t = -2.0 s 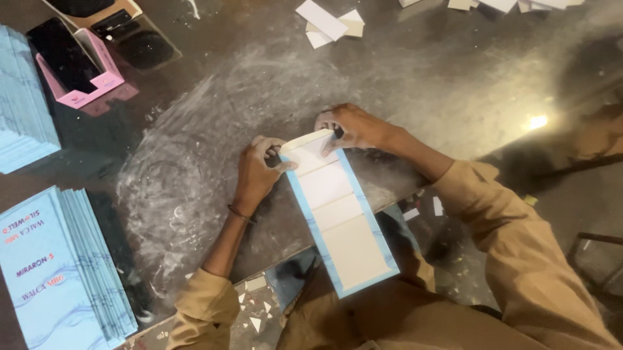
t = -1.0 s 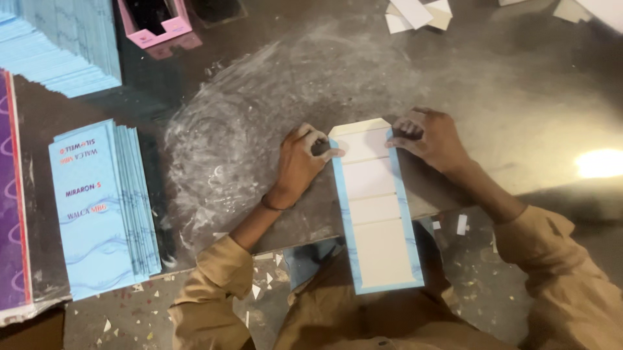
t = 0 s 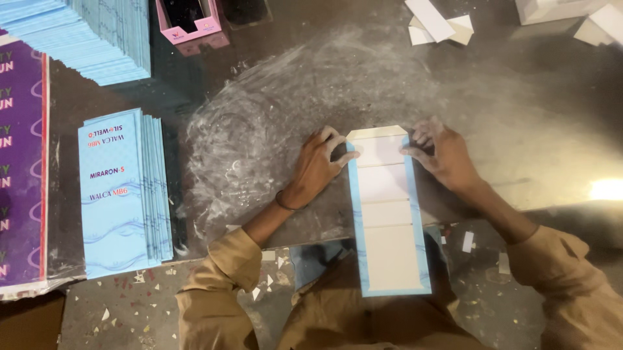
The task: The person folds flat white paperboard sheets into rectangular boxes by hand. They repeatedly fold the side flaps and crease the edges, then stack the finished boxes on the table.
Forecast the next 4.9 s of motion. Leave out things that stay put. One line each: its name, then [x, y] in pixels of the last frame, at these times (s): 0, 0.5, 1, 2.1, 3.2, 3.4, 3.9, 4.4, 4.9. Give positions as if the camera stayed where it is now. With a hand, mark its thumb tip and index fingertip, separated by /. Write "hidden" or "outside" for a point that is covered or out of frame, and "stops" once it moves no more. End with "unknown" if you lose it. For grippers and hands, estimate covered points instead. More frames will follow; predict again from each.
blue-edged white paperboard cover: [387, 210] [390, 216] [391, 212] [390, 221] [399, 220] [398, 223] [386, 219] [343, 191] [100, 186]
left hand: [359, 156]/[344, 141] [358, 152]/[348, 137] [357, 147]/[336, 116] [360, 176]/[361, 149] [345, 164]/[349, 134] [338, 164]/[329, 124] [335, 169]/[337, 133] [316, 199]/[328, 182] [108, 170]/[87, 159]
right hand: [403, 151]/[418, 133] [405, 153]/[417, 132] [396, 157]/[413, 115] [397, 178]/[394, 150] [401, 161]/[415, 132] [405, 167]/[443, 135] [409, 260]/[408, 246] [381, 227]/[379, 229] [355, 245]/[341, 225]

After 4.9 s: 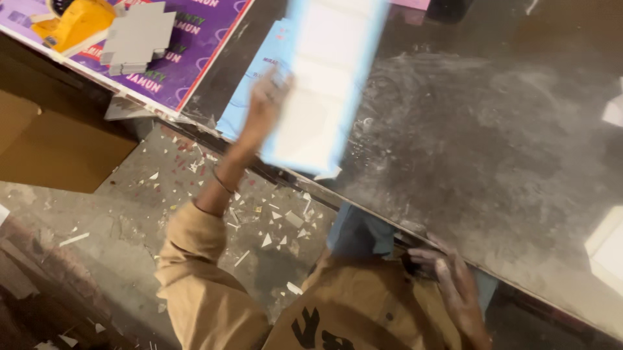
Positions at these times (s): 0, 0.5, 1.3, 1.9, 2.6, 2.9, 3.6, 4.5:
blue-edged white paperboard cover: [323, 73] [266, 80] [336, 102] stops
blue-edged white paperboard cover: [608, 248] [608, 248] [608, 248] [551, 280] [443, 240] [443, 245] [433, 235] [433, 232]
left hand: [294, 73]/[280, 57] [238, 75]/[232, 71] [554, 253]/[598, 223] [571, 292]/[600, 275] [488, 239]/[529, 183] [489, 237]/[517, 198] [476, 226]/[493, 207] [446, 210]/[462, 185]
right hand: [438, 258]/[429, 235] [434, 263]/[425, 241] [617, 325]/[611, 310] outside [550, 294]/[552, 279] [554, 295]/[555, 276] [563, 254]/[569, 229] [520, 240]/[531, 219]

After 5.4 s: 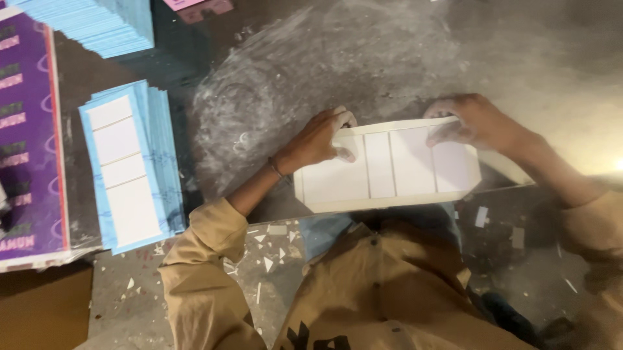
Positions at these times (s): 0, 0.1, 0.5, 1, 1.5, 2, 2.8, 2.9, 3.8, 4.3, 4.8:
left hand: [350, 161]/[351, 132] [352, 161]/[355, 137] [334, 166]/[341, 139] [317, 171]/[327, 143] [300, 164]/[294, 125] [291, 174]/[295, 143] [372, 227]/[381, 201] [376, 188]/[375, 135] [352, 163]/[345, 136] [332, 164]/[324, 139] [342, 160]/[340, 132]
right hand: [429, 142]/[427, 124] [430, 144]/[427, 131] [466, 152]/[431, 132] [345, 171]/[345, 147] [380, 170]/[387, 171] [366, 256]/[355, 241] [447, 184]/[434, 163] [443, 169]/[427, 148] [410, 152]/[411, 126] [430, 148]/[427, 132] [425, 144]/[421, 134]

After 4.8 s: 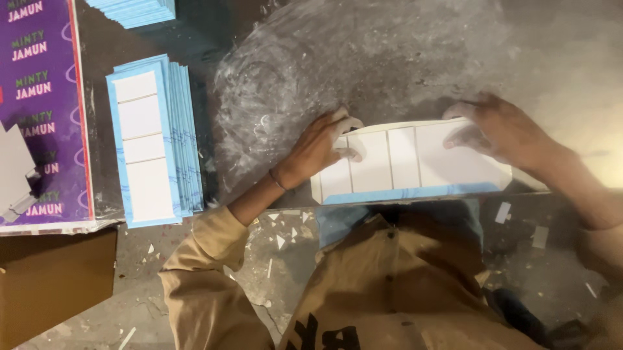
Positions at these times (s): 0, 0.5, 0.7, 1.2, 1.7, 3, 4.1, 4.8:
blue-edged white paperboard cover: [411, 161] [411, 162] [410, 165] [406, 167] [399, 169] [401, 167] [405, 181] [400, 182]
left hand: [359, 159]/[358, 129] [347, 153]/[353, 130] [349, 153]/[350, 132] [340, 159]/[344, 138] [365, 172]/[373, 138] [322, 180]/[325, 148] [332, 184]/[330, 154] [375, 143]/[377, 133]
right hand: [451, 146]/[448, 133] [451, 144]/[450, 127] [452, 145]/[451, 129] [478, 156]/[449, 134] [396, 176]/[402, 133] [410, 163]/[421, 140] [413, 230]/[396, 229] [412, 219]/[403, 205]

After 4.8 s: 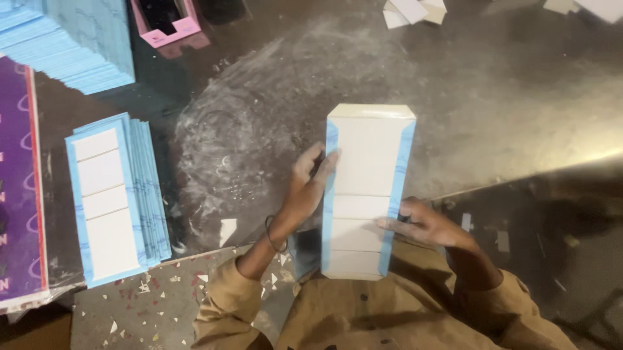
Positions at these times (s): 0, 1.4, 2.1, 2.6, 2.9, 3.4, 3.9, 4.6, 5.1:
blue-edged white paperboard cover: [366, 190] [366, 170] [365, 173] [390, 159] [390, 155] [372, 173] [369, 175] [375, 183] [375, 184]
left hand: [338, 155]/[339, 148] [339, 119]/[339, 99] [333, 120]/[333, 98] [315, 177]/[297, 160] [351, 249]/[340, 235] [343, 123]/[348, 125] [332, 113]/[342, 114] [339, 126]/[333, 114] [340, 124]/[335, 117]
right hand: [383, 223]/[374, 214] [367, 126]/[371, 102] [429, 214]/[422, 226] [491, 219]/[451, 182] [439, 139]/[434, 150] [394, 136]/[387, 133] [381, 129]/[376, 127] [379, 131]/[377, 105] [382, 125]/[379, 110]

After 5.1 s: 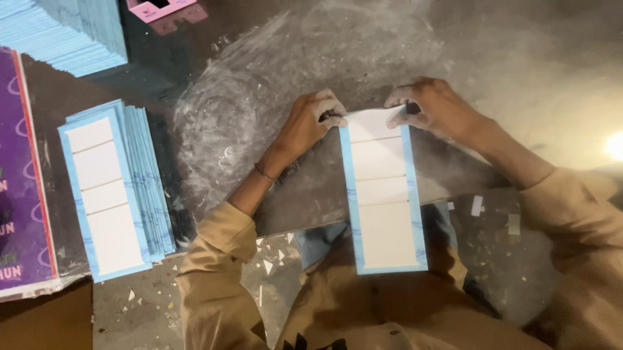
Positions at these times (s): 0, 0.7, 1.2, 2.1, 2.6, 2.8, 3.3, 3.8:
blue-edged white paperboard cover: [382, 189] [383, 190] [381, 189] [377, 190] [370, 188] [341, 165] [30, 178] [102, 177]
left hand: [346, 122]/[341, 114] [357, 143]/[357, 113] [352, 145]/[352, 118] [348, 152]/[334, 112] [331, 157]/[301, 119] [317, 202]/[309, 164] [76, 190]/[21, 183] [142, 176]/[64, 159]
right hand: [392, 124]/[390, 106] [409, 143]/[393, 112] [392, 151]/[398, 108] [442, 211]/[441, 199] [409, 226]/[401, 213] [381, 209]/[375, 206] [356, 232]/[341, 217] [358, 241]/[345, 228]

